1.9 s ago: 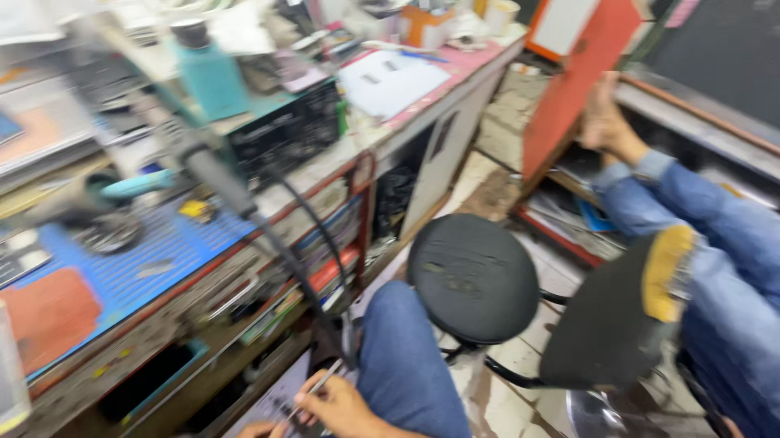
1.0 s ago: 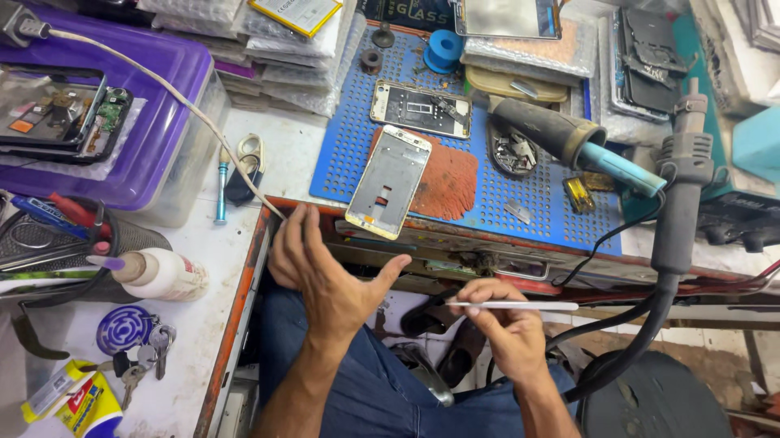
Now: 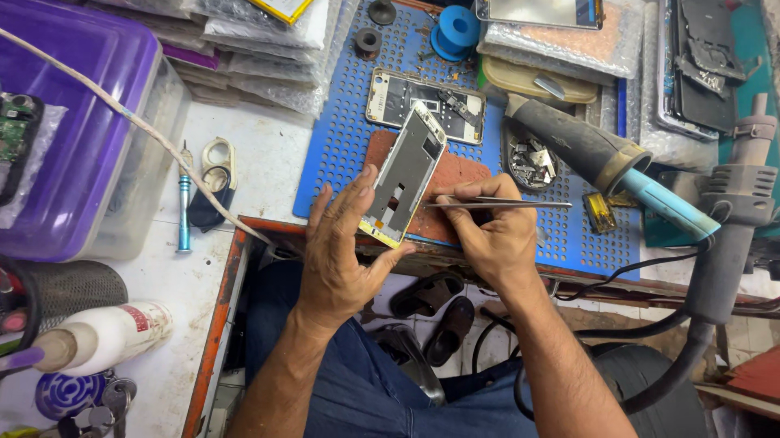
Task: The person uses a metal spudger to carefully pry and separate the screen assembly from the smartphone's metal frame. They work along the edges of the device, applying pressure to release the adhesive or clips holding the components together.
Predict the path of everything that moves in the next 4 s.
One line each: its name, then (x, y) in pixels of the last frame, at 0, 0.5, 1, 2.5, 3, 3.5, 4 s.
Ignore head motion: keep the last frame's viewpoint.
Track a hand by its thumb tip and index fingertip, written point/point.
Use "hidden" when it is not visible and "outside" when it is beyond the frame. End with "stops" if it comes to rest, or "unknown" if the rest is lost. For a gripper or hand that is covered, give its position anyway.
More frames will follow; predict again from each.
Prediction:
left hand: (412, 250)/(369, 194) (411, 251)/(364, 190) (409, 247)/(354, 186) stops

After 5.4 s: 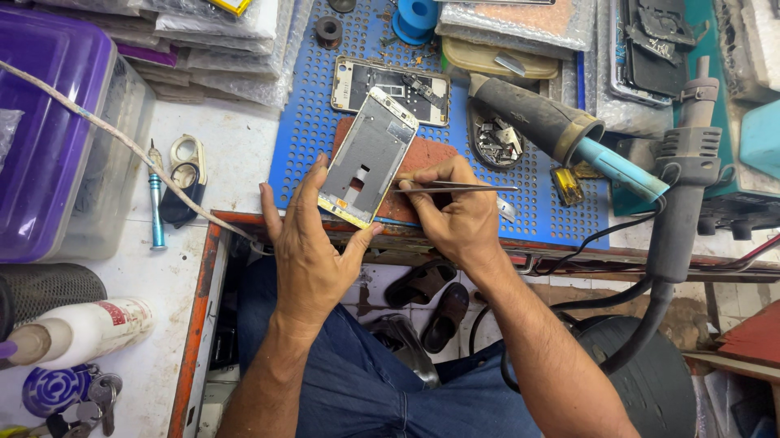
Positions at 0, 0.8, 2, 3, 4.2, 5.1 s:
white and gold phone frame: (368, 158) (365, 159) (366, 159) (373, 157) (377, 155) (377, 144)
tweezer-like metal spudger: (455, 189) (453, 186) (455, 186) (494, 181) (488, 187) (491, 190)
left hand: (379, 231)/(318, 168) (380, 230)/(319, 168) (378, 231)/(317, 167) (399, 196)/(392, 174) (398, 193)/(384, 167) (395, 169)/(383, 175)
right hand: (408, 180)/(427, 181) (407, 181)/(426, 181) (405, 182)/(426, 180) (439, 174)/(459, 169) (431, 178)/(454, 172) (438, 178)/(460, 174)

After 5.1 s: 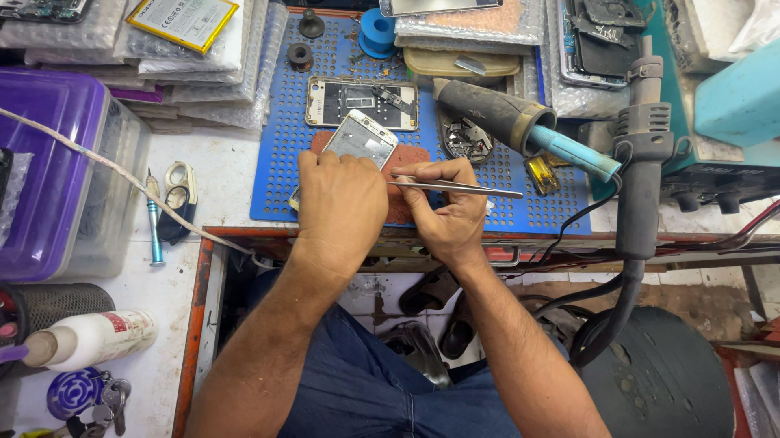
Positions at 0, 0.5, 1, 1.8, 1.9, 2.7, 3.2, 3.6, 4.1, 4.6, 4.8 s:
white and gold phone frame: (349, 156) (350, 159) (342, 176) (357, 168) (351, 163) stops
tweezer-like metal spudger: (455, 187) (455, 190) (462, 182) (434, 187) (435, 192) (433, 186) (431, 186) (431, 187) (430, 184) (430, 191) (431, 185)
left hand: (367, 177)/(358, 183) (362, 188)/(349, 185) (313, 261)/(309, 270) (367, 242)/(318, 164) (367, 240)/(318, 162) (357, 236)/(317, 165) (356, 235)/(322, 163) (354, 234)/(325, 160) (352, 232)/(319, 160) (354, 233)/(314, 162) (353, 233)/(310, 162)
right hand: (404, 181)/(424, 175) (404, 182)/(424, 176) (407, 183)/(418, 171) (390, 191)/(400, 186) (389, 190)/(400, 186) stops

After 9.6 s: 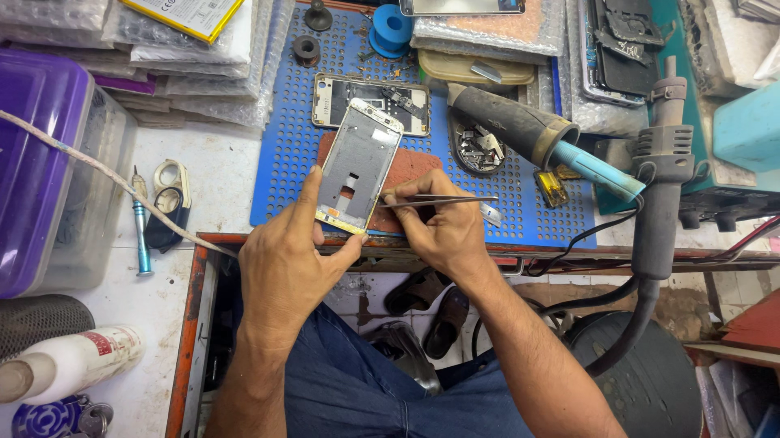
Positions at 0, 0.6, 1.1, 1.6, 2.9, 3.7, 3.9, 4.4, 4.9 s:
white and gold phone frame: (358, 167) (357, 168) (358, 165) (355, 170) (363, 156) (354, 177) (354, 177) (368, 163) (376, 161)
tweezer-like metal spudger: (439, 202) (435, 206) (439, 201) (459, 197) (481, 207) (484, 205) (463, 201) (444, 201) (447, 196)
left hand: (361, 240)/(315, 168) (360, 238)/(315, 167) (359, 240)/(314, 169) (362, 247)/(305, 176) (377, 201)/(368, 192) (394, 315)/(369, 321) (379, 284)/(317, 244) (371, 238)/(328, 185) (370, 239)/(348, 184)
right hand: (394, 202)/(405, 197) (393, 201)/(406, 196) (393, 196)/(409, 193) (410, 193)/(426, 188) (426, 195)/(446, 190) (426, 197)/(441, 190) (410, 204)/(420, 196) (401, 199)/(416, 194) (399, 194)/(417, 193)

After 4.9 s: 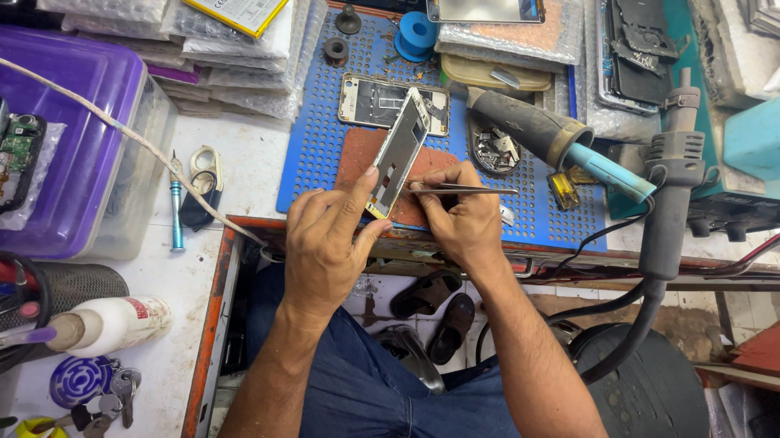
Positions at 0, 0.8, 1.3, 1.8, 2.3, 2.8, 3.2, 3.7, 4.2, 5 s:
white and gold phone frame: (397, 153) (400, 153) (393, 156) (383, 153) (381, 151) (380, 153) (378, 150) (377, 158) stops
tweezer-like metal spudger: (463, 190) (455, 198) (454, 196) (454, 197) (455, 193) (455, 197) (454, 195) (453, 203) stops
left hand: (389, 227)/(373, 172) (387, 226)/(376, 174) (387, 226)/(366, 171) (384, 226)/(347, 170) stops

